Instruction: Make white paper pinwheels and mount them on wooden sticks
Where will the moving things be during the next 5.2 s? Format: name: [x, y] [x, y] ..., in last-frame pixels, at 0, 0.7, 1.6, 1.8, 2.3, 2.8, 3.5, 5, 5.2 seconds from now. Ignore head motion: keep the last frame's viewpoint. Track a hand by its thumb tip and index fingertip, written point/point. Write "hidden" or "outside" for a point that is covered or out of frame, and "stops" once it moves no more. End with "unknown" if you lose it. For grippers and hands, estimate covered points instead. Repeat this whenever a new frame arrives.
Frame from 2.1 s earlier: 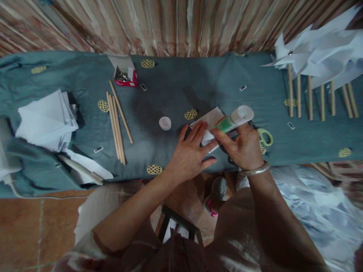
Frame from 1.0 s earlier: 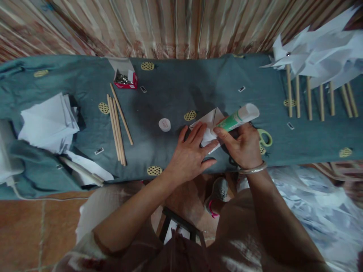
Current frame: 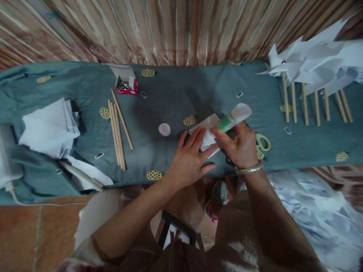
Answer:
green and white glue stick: [231, 120] [226, 119] [228, 127] [230, 127] [234, 123] [233, 120] [229, 116] [253, 150] [248, 150]
white glue stick cap: [164, 129] [164, 129] [164, 129] [164, 129] [164, 129] [164, 129] [164, 129] [199, 151] [206, 153]
left hand: [212, 166]/[217, 145] [212, 166]/[217, 146] [212, 166]/[217, 145] [212, 166]/[218, 145] [213, 166]/[217, 146] [213, 166]/[216, 146] [213, 166]/[218, 145] [205, 163]/[200, 144] [212, 168]/[207, 147]
right hand: [213, 129]/[220, 129] [207, 130]/[216, 131] [211, 137]/[218, 134] [212, 137]/[220, 132] [215, 133]/[220, 130] [214, 129]/[222, 130] [209, 127]/[217, 129] [266, 153]/[253, 150] [259, 152]/[251, 150]

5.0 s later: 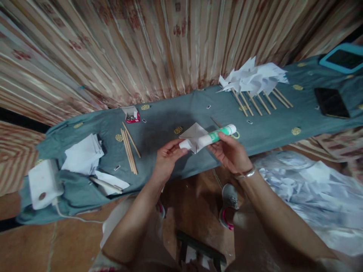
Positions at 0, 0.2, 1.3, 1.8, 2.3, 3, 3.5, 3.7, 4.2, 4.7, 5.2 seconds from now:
green and white glue stick: [216, 135] [213, 136] [207, 138] [183, 143] [158, 135] stops
white glue stick cap: [184, 144] [188, 144] [189, 146] [171, 150] [149, 143] stops
white pinwheel paper: [195, 136] [195, 136] [195, 136] [195, 136] [195, 136] [197, 136] [199, 146] stops
left hand: [188, 149]/[184, 140] [193, 151]/[189, 141] [194, 151]/[188, 142] [180, 151]/[175, 144] [163, 144]/[157, 133] [191, 147]/[194, 143] [197, 157]/[199, 156] [197, 158]/[199, 157] [199, 157]/[199, 154] [198, 157]/[200, 155] [198, 154]/[200, 153]
right hand: [218, 132]/[215, 135] [214, 133]/[214, 135] [205, 139]/[202, 141] [181, 144]/[182, 146] [207, 149]/[203, 144] [207, 147]/[202, 143] [207, 156]/[204, 152] [209, 156]/[204, 153] [205, 154]/[204, 156] stops

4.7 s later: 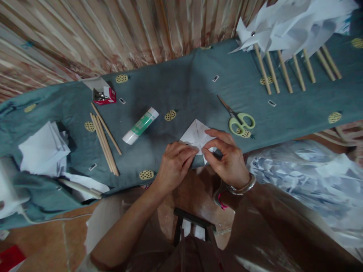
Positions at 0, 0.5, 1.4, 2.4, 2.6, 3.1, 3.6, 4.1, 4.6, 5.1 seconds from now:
white pinwheel paper: [198, 138] [199, 137] [198, 136] [193, 141] [193, 143] stops
left hand: [196, 156]/[199, 152] [196, 152]/[199, 150] [195, 152]/[198, 151] [184, 150]/[191, 144] [197, 160]/[198, 152] [196, 159]/[197, 156] [196, 166]/[200, 158] stops
right hand: [205, 149]/[204, 152] [207, 149]/[206, 152] [205, 153]/[196, 145] [216, 147]/[208, 140] [215, 150]/[206, 144] [213, 156]/[203, 149] [204, 154]/[201, 157] [202, 153]/[202, 156] [203, 153]/[203, 156] [203, 153]/[201, 153]

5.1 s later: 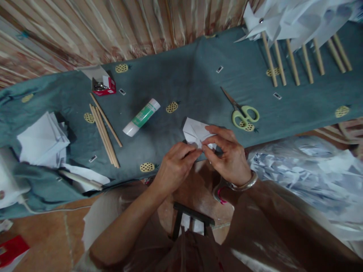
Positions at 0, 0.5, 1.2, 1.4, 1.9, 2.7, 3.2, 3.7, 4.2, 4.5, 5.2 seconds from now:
left hand: [197, 157]/[203, 153] [196, 156]/[202, 152] [196, 156]/[202, 154] [197, 155]/[200, 155] [189, 149]/[194, 147] [197, 152]/[199, 149] [197, 161]/[198, 159] [198, 163]/[205, 157] stops
right hand: [205, 146]/[203, 146] [206, 145]/[203, 147] [204, 150]/[192, 143] [199, 151]/[188, 142] [220, 136]/[209, 124] [222, 145]/[207, 138] [209, 152]/[205, 154] [207, 150]/[206, 151] [206, 150]/[206, 150] [206, 149]/[206, 150] [208, 153]/[198, 147]

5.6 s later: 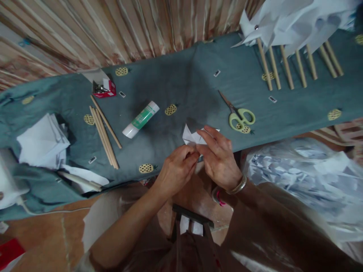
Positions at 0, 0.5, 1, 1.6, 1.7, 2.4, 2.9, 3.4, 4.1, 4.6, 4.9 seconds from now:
left hand: [196, 160]/[200, 159] [185, 149]/[191, 146] [198, 159]/[199, 154] [196, 163]/[196, 161] [196, 163]/[196, 162] [198, 165]/[203, 160] [197, 163]/[203, 158] [197, 163]/[204, 159] [197, 163]/[204, 159] [194, 161]/[199, 155] [181, 155]/[185, 150]
right hand: [204, 151]/[193, 149] [216, 146]/[206, 134] [217, 151]/[206, 145] [208, 158]/[204, 156] [206, 155]/[201, 153] [200, 149]/[199, 149] [203, 150]/[202, 149] [206, 150]/[199, 149] [205, 153]/[195, 149] [204, 153]/[194, 151] [204, 157]/[192, 151]

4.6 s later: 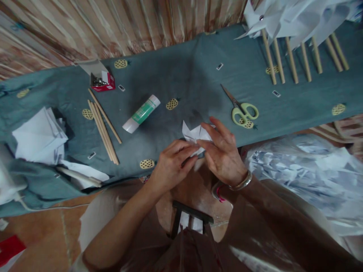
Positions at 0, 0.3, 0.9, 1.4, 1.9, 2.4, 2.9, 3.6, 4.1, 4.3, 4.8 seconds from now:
white pinwheel paper: [196, 138] [195, 140] [197, 139] [188, 140] [184, 149] [165, 142] [63, 123] outside outside outside outside
small metal thumbtack: hidden hidden hidden hidden hidden hidden hidden hidden hidden [103, 83] [143, 106]
left hand: [196, 156]/[201, 150] [183, 150]/[187, 145] [178, 143]/[179, 135] [187, 144]/[184, 132] [186, 153]/[180, 134] [162, 151]/[158, 127] [59, 132]/[60, 120] outside/[1, 121] outside outside outside
right hand: [206, 148]/[195, 146] [206, 152]/[194, 146] [202, 144]/[195, 143] [190, 159]/[186, 145] [193, 168]/[182, 153] [242, 117]/[218, 107] [114, 92]/[115, 95] [91, 82]/[94, 81] [95, 77]/[98, 80] [101, 74]/[105, 81] [143, 105]/[146, 110]

